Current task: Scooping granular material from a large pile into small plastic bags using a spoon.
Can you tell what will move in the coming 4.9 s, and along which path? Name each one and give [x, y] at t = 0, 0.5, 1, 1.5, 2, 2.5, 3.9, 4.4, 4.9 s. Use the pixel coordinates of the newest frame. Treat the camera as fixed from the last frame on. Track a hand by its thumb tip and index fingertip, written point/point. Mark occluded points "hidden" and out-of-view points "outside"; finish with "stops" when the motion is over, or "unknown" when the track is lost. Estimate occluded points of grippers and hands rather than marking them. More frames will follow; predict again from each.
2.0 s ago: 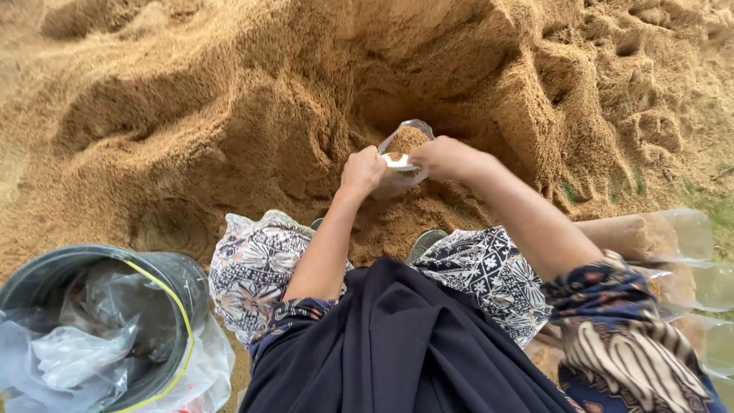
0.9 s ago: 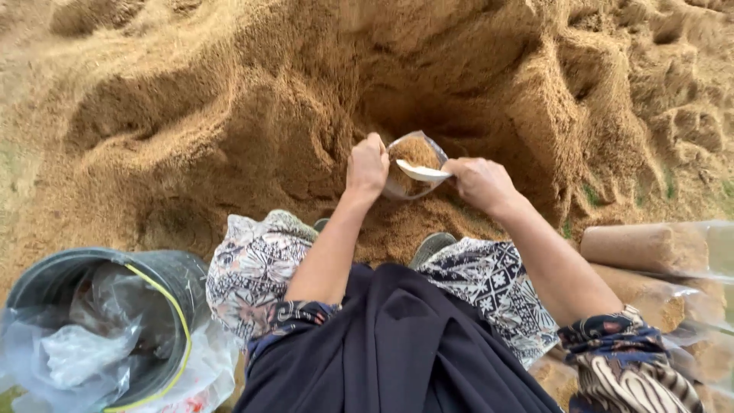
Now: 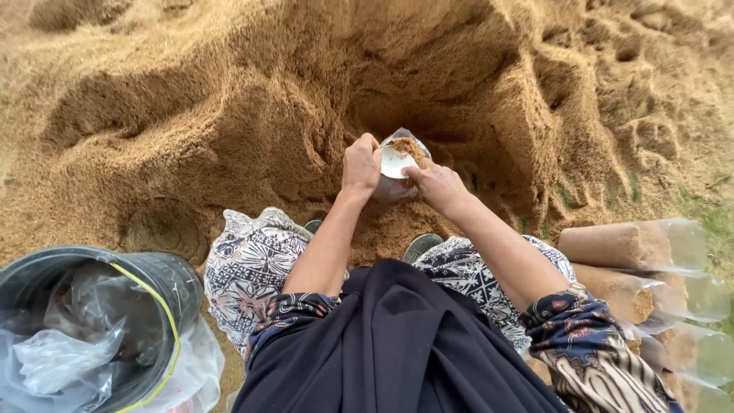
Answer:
white plastic spoon: [398, 162] [401, 173] [406, 153] [410, 177] [473, 140] [454, 157] [616, 289] [614, 289] [599, 288]
clear plastic bag filled with sawdust: [401, 165] [402, 168] [403, 168] [408, 166] [412, 170] [381, 169] [584, 282] [576, 270] [572, 273]
left hand: [378, 151]/[377, 154] [382, 154]/[381, 157] [381, 155]/[382, 157] [383, 154]/[383, 157] [389, 159]/[388, 161] [360, 164]/[350, 165] [367, 128]/[351, 138] [366, 140]/[343, 140] [342, 163]/[342, 163]
right hand: [417, 172]/[408, 175] [422, 192]/[411, 187] [418, 164]/[410, 166] [431, 186]/[422, 188] [428, 164]/[445, 131] [419, 170]/[421, 164] [595, 312]/[583, 309] [605, 316]/[605, 316] [602, 311]/[610, 308]

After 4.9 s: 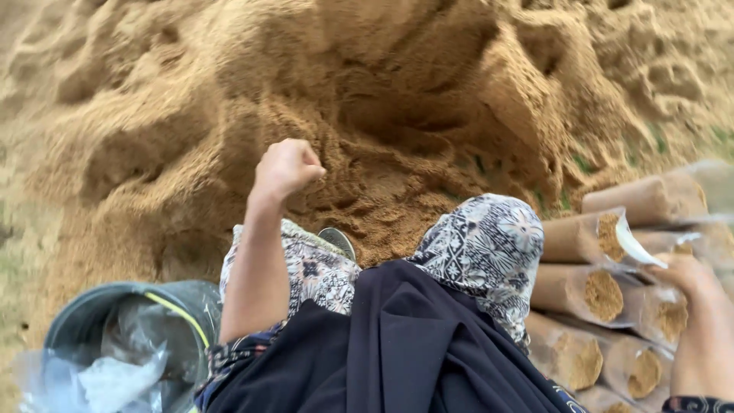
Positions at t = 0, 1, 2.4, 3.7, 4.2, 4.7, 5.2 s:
white plastic spoon: [634, 245] [662, 222] [288, 101] [271, 106] stops
left hand: [317, 176]/[318, 176] [325, 174]/[319, 178] [292, 194]/[283, 189] [138, 272]/[125, 247] [160, 362]/[148, 361] [125, 352]/[117, 347] [147, 344]/[134, 345]
right hand: [647, 270]/[657, 265] [675, 245]/[681, 235] [304, 100]/[299, 98] [464, 140]/[460, 131] [458, 146]/[458, 145] [453, 146]/[453, 146] [446, 148]/[445, 144]

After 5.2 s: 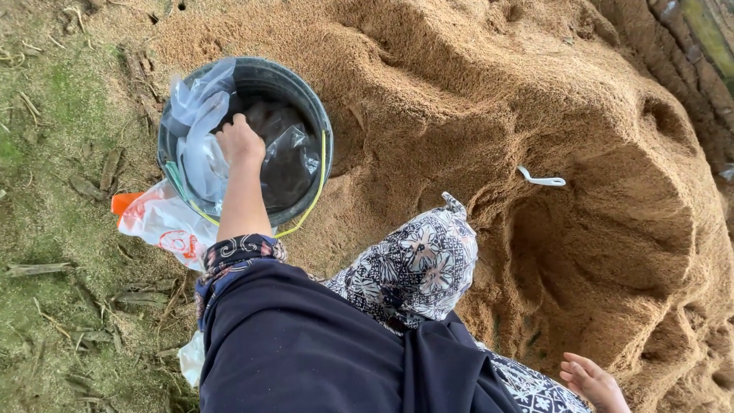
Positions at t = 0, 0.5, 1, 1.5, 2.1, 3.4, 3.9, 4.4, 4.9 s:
empty clear plastic bag: hidden hidden hidden [251, 114] [440, 111] [602, 293] [634, 251] [643, 239] [608, 276]
left hand: [251, 140]/[245, 126] [239, 135]/[239, 142] [276, 123]/[232, 100] [258, 129]/[256, 122] [397, 76]/[400, 87] [605, 223]/[609, 226] [641, 274]/[594, 206] [624, 217]/[615, 221] [593, 236]/[623, 196]
right hand: [573, 365]/[567, 357] [576, 368]/[569, 359] [571, 370]/[564, 360] [573, 366]/[565, 356] [583, 356]/[580, 345] [671, 337]/[657, 335] [635, 327]/[649, 307] [654, 330]/[634, 318] [653, 337]/[653, 331]

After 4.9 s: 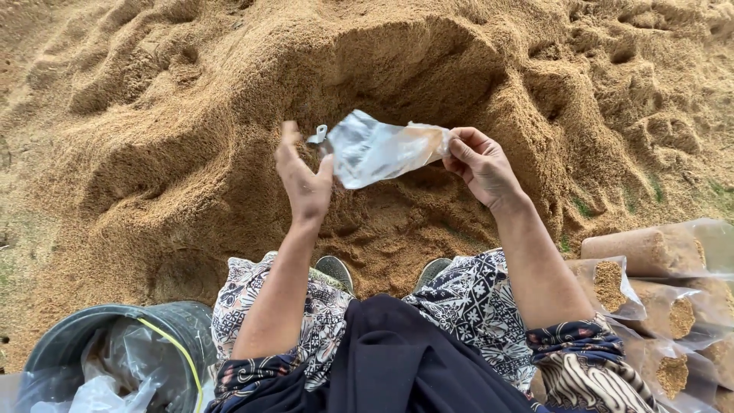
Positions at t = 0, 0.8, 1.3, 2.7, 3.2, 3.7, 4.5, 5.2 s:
empty clear plastic bag: [382, 149] [388, 200] [402, 210] [375, 153] [385, 158] [416, 180] [411, 192] [414, 213]
left hand: [325, 156]/[289, 122] [362, 169]/[361, 164] [362, 179]/[359, 124] [297, 155]/[295, 157] [273, 156]/[285, 147] [305, 163]/[322, 128] [309, 175]/[304, 113] [330, 153]/[341, 134]
right hand: [453, 141]/[451, 135] [396, 180]/[400, 133] [415, 166]/[408, 156] [425, 163]/[423, 164] [491, 134]/[461, 132] [395, 175]/[371, 188] [335, 177]/[316, 159] [356, 207]/[346, 199]

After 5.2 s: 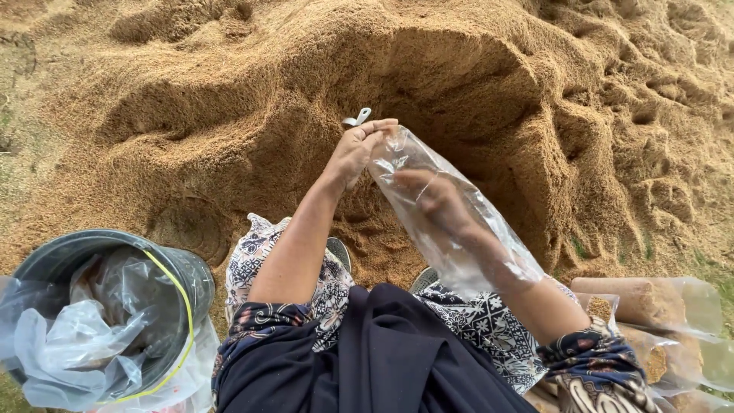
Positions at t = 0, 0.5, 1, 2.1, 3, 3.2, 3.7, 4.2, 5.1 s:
empty clear plastic bag: [450, 210] [462, 227] [462, 217] [436, 189] [450, 182] [451, 190] [441, 175] [455, 205] [456, 213]
left hand: [379, 137]/[394, 122] [405, 143]/[411, 145] [396, 138]/[400, 136] [359, 142]/[365, 140] [365, 146]/[370, 146] [359, 136]/[368, 139] [347, 127]/[354, 126] [378, 127]/[387, 128] [378, 126]/[400, 142]
right hand: [402, 190]/[394, 180] [429, 154]/[418, 148] [440, 152]/[430, 145] [490, 271]/[461, 257] [533, 255]/[497, 223] [522, 251]/[483, 217] [516, 228]/[489, 205] [460, 210]/[443, 189] [425, 193]/[414, 174]

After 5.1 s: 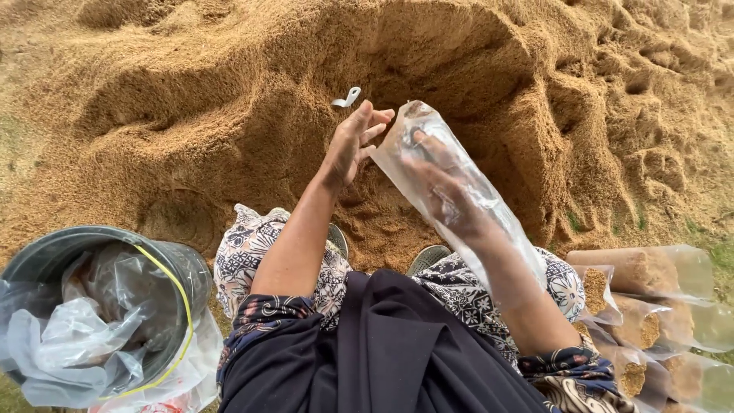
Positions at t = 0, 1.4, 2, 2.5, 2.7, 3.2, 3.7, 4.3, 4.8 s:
white plastic spoon: [347, 99] [347, 99] [347, 99] [347, 99] [347, 99] [347, 99] [347, 99] [361, 106] [521, 156]
empty clear plastic bag: [452, 193] [467, 169] [472, 179] [412, 193] [414, 196] [417, 194] [420, 178] [408, 176] [414, 171]
left hand: [368, 103]/[392, 120] [367, 123]/[384, 143] [394, 152]/[395, 158] [389, 158]/[398, 158] [406, 191]/[402, 194] [388, 195]/[398, 174] [389, 180]/[398, 173] [380, 188]/[396, 170] [379, 185]/[396, 163]
right hand: [420, 173]/[407, 153] [567, 172]/[502, 175] [528, 219]/[516, 145] [434, 206]/[408, 197] [427, 212]/[408, 209] [427, 218]/[420, 219] [390, 104]/[374, 86] [385, 117]/[376, 115] [540, 169]/[531, 163]

